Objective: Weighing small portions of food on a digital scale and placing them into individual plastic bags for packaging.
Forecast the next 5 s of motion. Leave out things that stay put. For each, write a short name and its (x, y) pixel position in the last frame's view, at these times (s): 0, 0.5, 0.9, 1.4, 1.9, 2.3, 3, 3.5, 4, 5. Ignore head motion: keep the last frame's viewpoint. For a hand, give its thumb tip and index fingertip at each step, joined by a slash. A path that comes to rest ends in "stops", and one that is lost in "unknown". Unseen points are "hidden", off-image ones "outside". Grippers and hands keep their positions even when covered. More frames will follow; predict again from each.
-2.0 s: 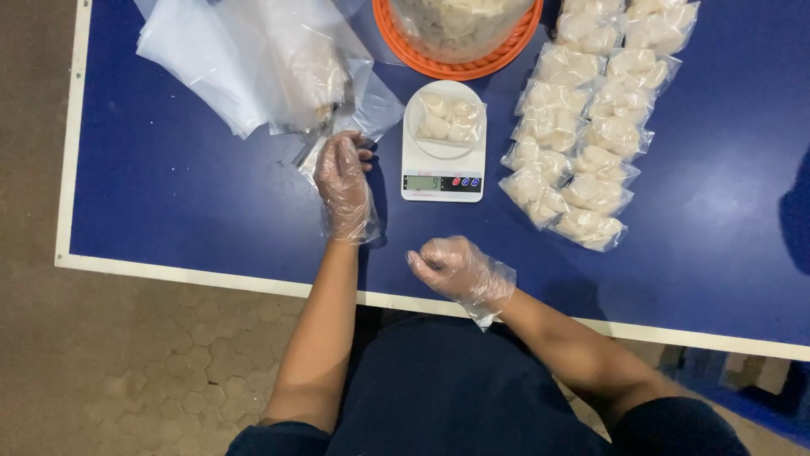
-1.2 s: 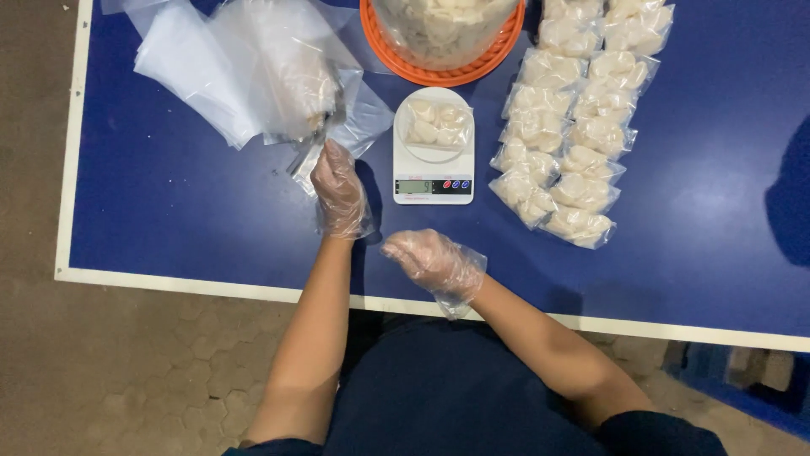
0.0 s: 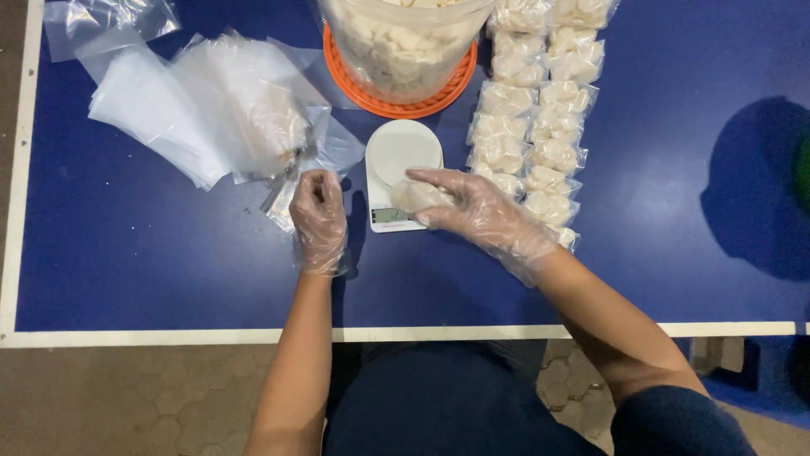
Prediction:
clear bag filled with white food pieces: (421, 196) (444, 222) (453, 211) (438, 221) (455, 241) (470, 257) (490, 277) (484, 287) (449, 241) (465, 236)
left hand: (322, 173)/(333, 186) (450, 229)/(437, 190) (455, 220)/(443, 185) (457, 233)/(447, 194) (454, 252)/(459, 218) (464, 259)/(474, 225) (393, 330)/(464, 228) (485, 277)/(493, 280) (436, 245)/(438, 226) (455, 244)/(456, 214)
right hand: (417, 213)/(410, 172) (431, 246)/(429, 192) (447, 253)/(473, 164) (466, 228)/(456, 205) (484, 232)/(473, 225) (496, 242)/(474, 237) (493, 248)/(487, 234) (473, 252)/(474, 218) (465, 238)/(448, 223) (498, 219)/(467, 205)

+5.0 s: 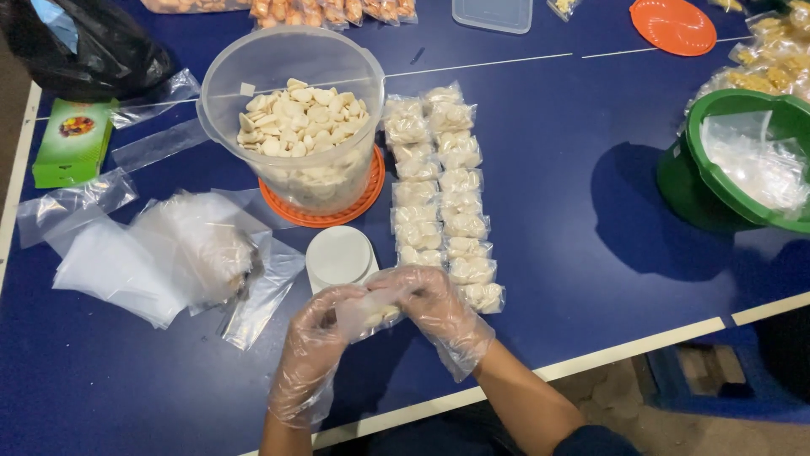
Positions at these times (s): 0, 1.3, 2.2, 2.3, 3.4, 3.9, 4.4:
clear bag filled with white food pieces: (375, 313) (371, 315) (363, 294) (363, 293) (338, 295) stops
left hand: (371, 321)/(365, 296) (357, 341)/(347, 279) (366, 281)/(347, 258) (369, 281)/(351, 260) (358, 272)/(337, 278) (354, 272)/(328, 271) (347, 275)/(317, 272)
right hand: (389, 292)/(369, 287) (392, 314)/(360, 290) (355, 268)/(342, 261) (360, 268)/(349, 259) (358, 293)/(354, 280) (361, 289)/(356, 274) (365, 284)/(377, 236)

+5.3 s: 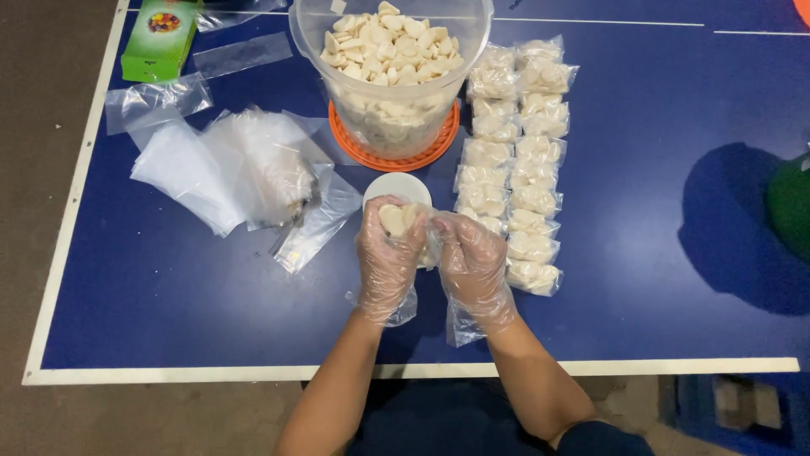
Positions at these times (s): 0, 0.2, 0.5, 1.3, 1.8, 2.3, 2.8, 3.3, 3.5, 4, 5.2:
clear bag filled with white food pieces: (408, 228) (403, 231) (405, 231) (416, 247) (411, 238) (441, 249) (451, 241) (466, 271) (469, 276) (468, 210) (515, 104)
left hand: (423, 211)/(397, 199) (419, 225)/(392, 211) (420, 224)/(397, 197) (431, 249)/(423, 217) (446, 243)/(415, 229) (474, 267)/(434, 242) (470, 261)/(435, 232) (465, 299)/(438, 264) (470, 305)/(442, 270) (394, 272)/(393, 268) (322, 262)/(325, 254)
right hand: (437, 213)/(433, 227) (430, 210)/(434, 232) (431, 218)/(429, 233) (426, 222)/(421, 230) (444, 237)/(438, 263) (412, 269)/(419, 223) (450, 254)/(475, 225) (485, 282)/(496, 256) (494, 290)/(502, 259) (480, 216)/(473, 198) (517, 98)/(528, 94)

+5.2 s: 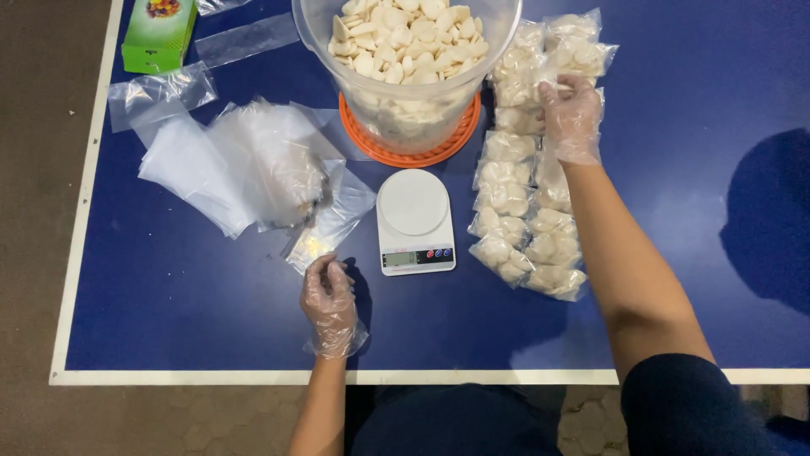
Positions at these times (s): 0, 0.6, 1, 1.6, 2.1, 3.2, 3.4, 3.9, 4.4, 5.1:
empty clear plastic bag: (333, 222) (333, 222) (331, 218) (321, 243) (423, 252) (458, 327) (444, 293) (448, 314) (453, 315) (432, 352)
left hand: (331, 266)/(335, 258) (283, 232)/(270, 233) (300, 238)/(295, 240) (279, 267)/(283, 260) (385, 245)/(375, 264) (461, 311)/(448, 246) (461, 280)/(451, 254) (456, 278)/(447, 277) (462, 274)/(441, 292) (448, 257)/(448, 269)
right hand: (543, 83)/(555, 77) (671, 135)/(661, 163) (682, 207)/(675, 239) (648, 218)/(640, 237) (445, 245)/(461, 213) (439, 271)/(457, 270) (459, 274)/(463, 256) (470, 278)/(474, 228) (469, 277)/(485, 228) (449, 276)/(455, 269)

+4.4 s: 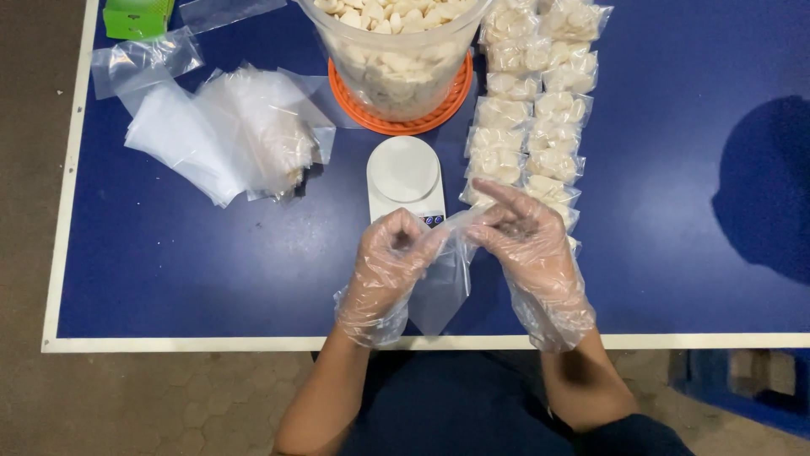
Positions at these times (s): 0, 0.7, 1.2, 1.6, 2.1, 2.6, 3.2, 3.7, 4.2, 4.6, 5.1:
empty clear plastic bag: (443, 272) (423, 308) (425, 320) (464, 345) (428, 247) (407, 228) (357, 203) (404, 217) (437, 157) (444, 154) (436, 193)
left hand: (452, 228)/(431, 247) (438, 212)/(438, 226) (429, 228)/(431, 247) (444, 244)/(455, 247) (444, 264)/(464, 254) (375, 248)/(405, 190) (274, 198)/(295, 170) (345, 193)/(355, 163) (465, 250)/(418, 188) (431, 216)/(416, 189) (400, 222)/(410, 258)
right hand: (459, 233)/(476, 184) (439, 229)/(445, 224) (457, 246)/(442, 245) (475, 328)/(449, 301) (512, 307)/(436, 285) (478, 297)/(432, 207) (446, 255)/(456, 246) (428, 228)/(445, 206) (460, 177)/(484, 217) (437, 182)/(456, 225) (472, 188)/(478, 210)

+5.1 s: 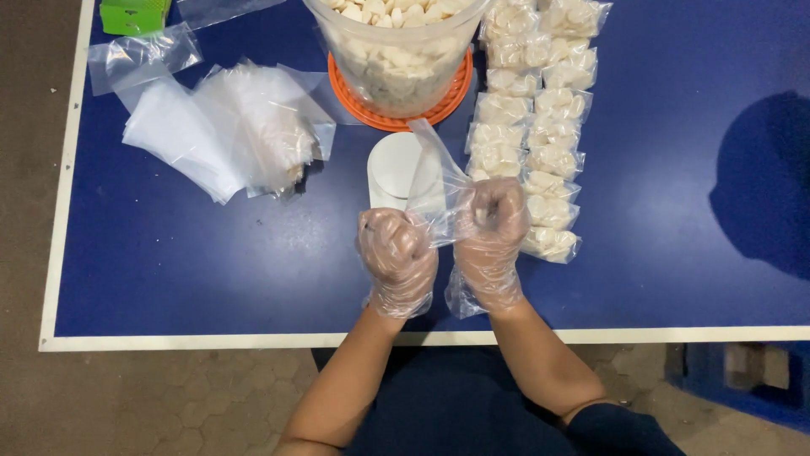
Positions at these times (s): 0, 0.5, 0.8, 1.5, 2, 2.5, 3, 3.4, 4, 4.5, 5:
empty clear plastic bag: (439, 190) (435, 192) (444, 213) (420, 234) (423, 222) (425, 237) (403, 237) (388, 228) (374, 237) (388, 233) (399, 230)
left hand: (402, 219)/(412, 255) (406, 199)/(407, 234) (410, 229)/(412, 261) (367, 205)/(377, 218) (378, 210)/(387, 220) (446, 274)/(401, 189) (422, 238)/(385, 195) (403, 226)/(353, 196) (392, 219)/(337, 196) (376, 216)/(357, 200) (386, 214)/(364, 199)
right hand: (475, 185)/(481, 206) (433, 185)/(458, 217) (467, 179)/(477, 210) (430, 221)/(441, 201) (453, 209)/(469, 181) (437, 215)/(433, 199) (408, 238)/(408, 188) (384, 264)/(385, 253) (369, 277)/(362, 260) (403, 233)/(383, 213) (440, 231)/(396, 208)

